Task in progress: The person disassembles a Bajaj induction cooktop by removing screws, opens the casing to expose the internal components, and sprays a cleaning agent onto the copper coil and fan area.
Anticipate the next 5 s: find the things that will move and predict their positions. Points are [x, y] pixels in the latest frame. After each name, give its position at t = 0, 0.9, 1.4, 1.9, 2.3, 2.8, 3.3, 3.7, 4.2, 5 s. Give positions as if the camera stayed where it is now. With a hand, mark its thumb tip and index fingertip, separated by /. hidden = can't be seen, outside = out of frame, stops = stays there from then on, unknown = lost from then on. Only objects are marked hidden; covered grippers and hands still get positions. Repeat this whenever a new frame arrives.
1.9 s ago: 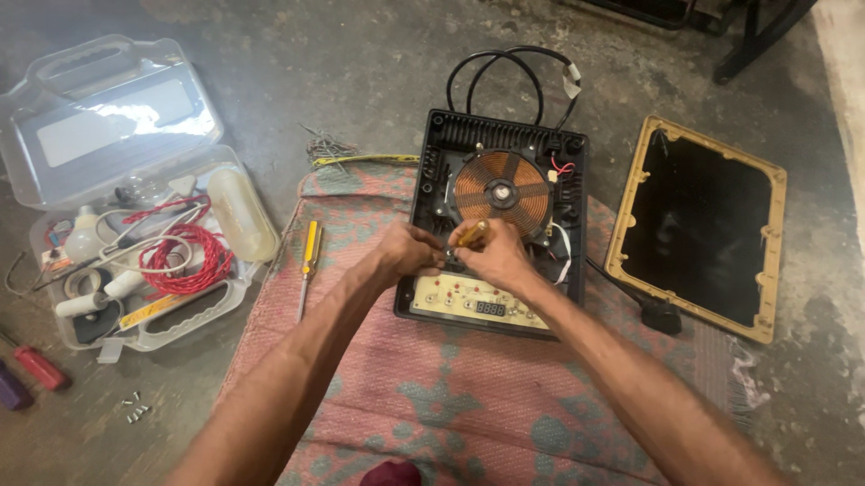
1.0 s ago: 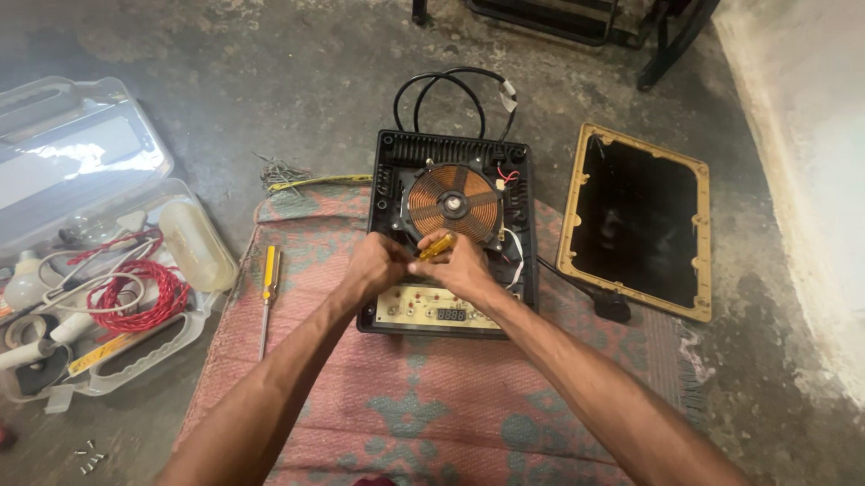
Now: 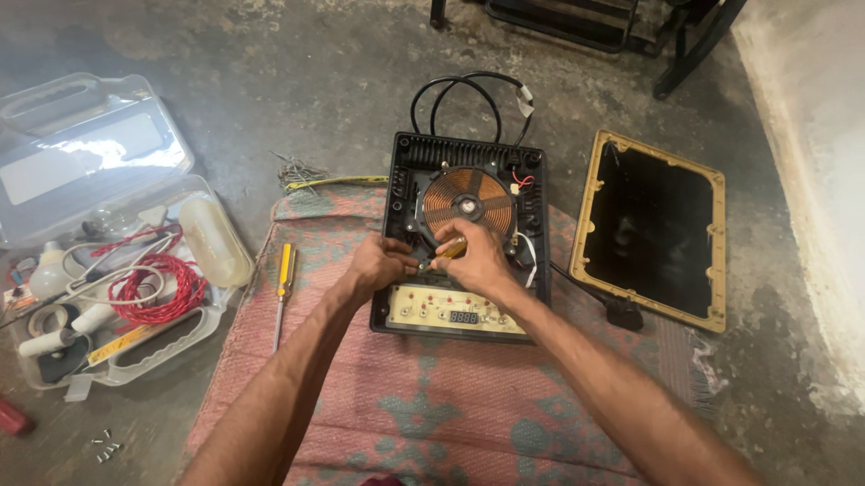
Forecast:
small yellow screwdriver: [447, 251] [318, 248] [324, 267] [331, 286] stops
red spray can with yellow straw: hidden hidden hidden outside outside outside outside outside outside [613, 324]
left hand: [408, 271]/[411, 251] [311, 270]/[309, 262] [373, 262]/[356, 248] [502, 247]/[498, 229] [565, 285]/[565, 264] [636, 344]/[637, 318] [737, 484]/[746, 475] outside [720, 451]/[740, 446] [628, 263]/[632, 257]
right hand: [438, 263]/[438, 239] [476, 277]/[477, 252] [487, 263]/[479, 242] [588, 266]/[571, 241] [669, 316]/[647, 287] [782, 360]/[741, 315] [825, 407]/[790, 357] [798, 400]/[768, 355] [773, 351]/[726, 319] [588, 351]/[649, 301]

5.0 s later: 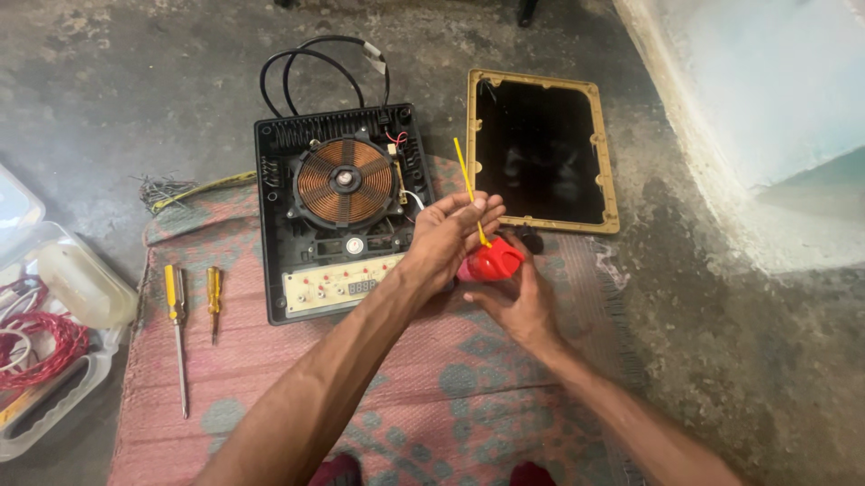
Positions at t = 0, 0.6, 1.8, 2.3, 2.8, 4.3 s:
red spray can with yellow straw: [489, 263] [502, 245] [475, 238] [471, 236] [473, 223] [380, 218]
left hand: [478, 201]/[484, 196] [471, 180]/[485, 178] [439, 209]/[449, 202] [428, 216]/[439, 212] [429, 216]/[442, 213] [339, 227]/[353, 221]
right hand: [465, 294]/[507, 232] [493, 251]/[546, 193] [452, 230]/[468, 174] [446, 223]/[459, 171] [449, 210]/[466, 154] [352, 210]/[352, 153]

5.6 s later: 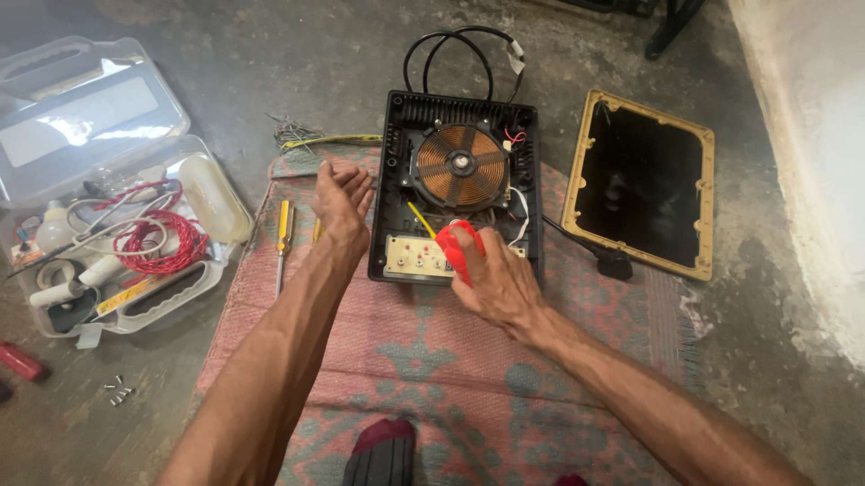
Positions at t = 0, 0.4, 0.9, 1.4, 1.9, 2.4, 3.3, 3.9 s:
red spray can with yellow straw: [466, 259] [556, 224] [561, 204] [589, 203] [589, 261] [599, 272] [510, 251] [463, 240]
left hand: [322, 164]/[355, 168] [348, 156]/[378, 163] [369, 157]/[395, 162] [369, 157]/[395, 162] [363, 157]/[392, 161] [371, 154]/[397, 161] [324, 157]/[352, 173] [320, 169]/[346, 175]
right hand: [457, 275]/[455, 232] [538, 202]/[569, 156] [541, 185]/[571, 138] [567, 182]/[598, 139] [568, 238]/[589, 198] [576, 250]/[605, 211] [483, 236]/[503, 190] [441, 223]/[451, 183]

